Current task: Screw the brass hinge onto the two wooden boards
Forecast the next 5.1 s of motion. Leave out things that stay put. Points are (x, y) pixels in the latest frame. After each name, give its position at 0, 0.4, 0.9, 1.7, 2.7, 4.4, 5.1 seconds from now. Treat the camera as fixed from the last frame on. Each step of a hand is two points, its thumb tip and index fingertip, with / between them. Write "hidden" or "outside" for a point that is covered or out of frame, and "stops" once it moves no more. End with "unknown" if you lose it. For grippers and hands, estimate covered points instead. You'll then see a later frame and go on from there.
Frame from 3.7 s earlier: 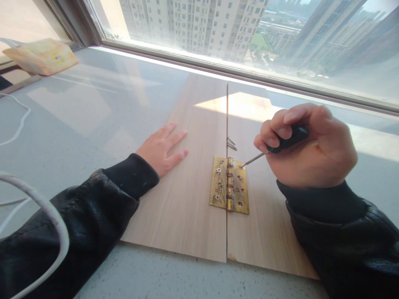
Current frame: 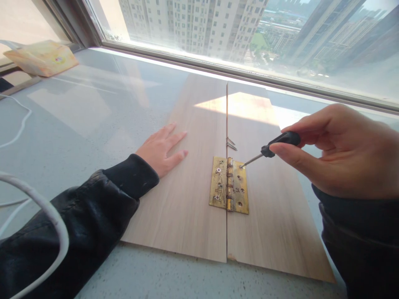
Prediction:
black-handled screwdriver: hidden (267, 147) (268, 147) (279, 156) (268, 150) stops

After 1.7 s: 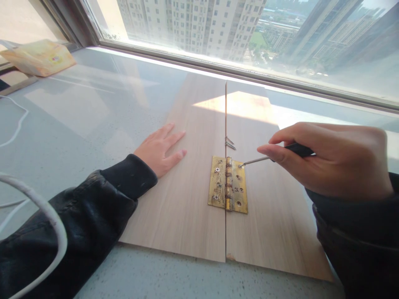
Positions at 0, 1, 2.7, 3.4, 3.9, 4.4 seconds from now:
black-handled screwdriver: (278, 155) (267, 149) stops
right hand: (262, 150)/(278, 147) (254, 149)/(257, 138) (274, 154)/(278, 139) (257, 145)/(281, 154) unknown

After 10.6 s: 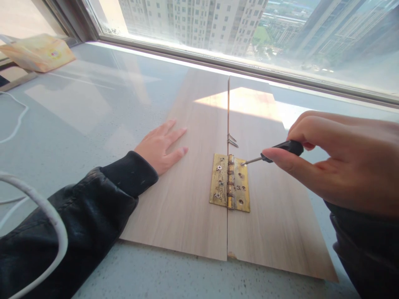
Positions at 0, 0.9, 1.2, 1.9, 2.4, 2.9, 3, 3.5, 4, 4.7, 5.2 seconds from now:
right hand: (266, 153)/(299, 157) (277, 158)/(274, 145) (266, 154)/(289, 153) (270, 154)/(269, 144) (266, 160)/(275, 150) (261, 141)/(282, 137) (262, 140)/(277, 130) (274, 157)/(286, 142) (260, 144)/(294, 151) (284, 153)/(270, 139) (270, 148)/(290, 140)

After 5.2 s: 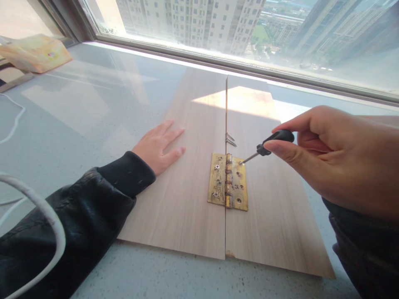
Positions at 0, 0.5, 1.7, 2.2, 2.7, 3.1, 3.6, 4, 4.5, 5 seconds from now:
right hand: (267, 146)/(286, 138) (260, 145)/(268, 134) (262, 138)/(297, 149) (269, 146)/(265, 134) (269, 158)/(273, 140) (259, 152)/(284, 147) (257, 138)/(284, 146) (271, 144)/(267, 127) (270, 154)/(280, 140) (266, 140)/(304, 153)

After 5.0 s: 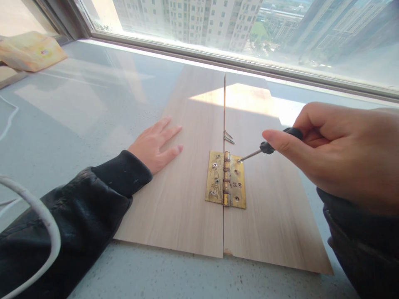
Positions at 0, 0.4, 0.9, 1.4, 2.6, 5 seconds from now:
right hand: (263, 137)/(302, 149) (265, 139)/(267, 126) (265, 156)/(270, 137) (265, 135)/(293, 146) (266, 145)/(284, 145) (276, 152)/(283, 153)

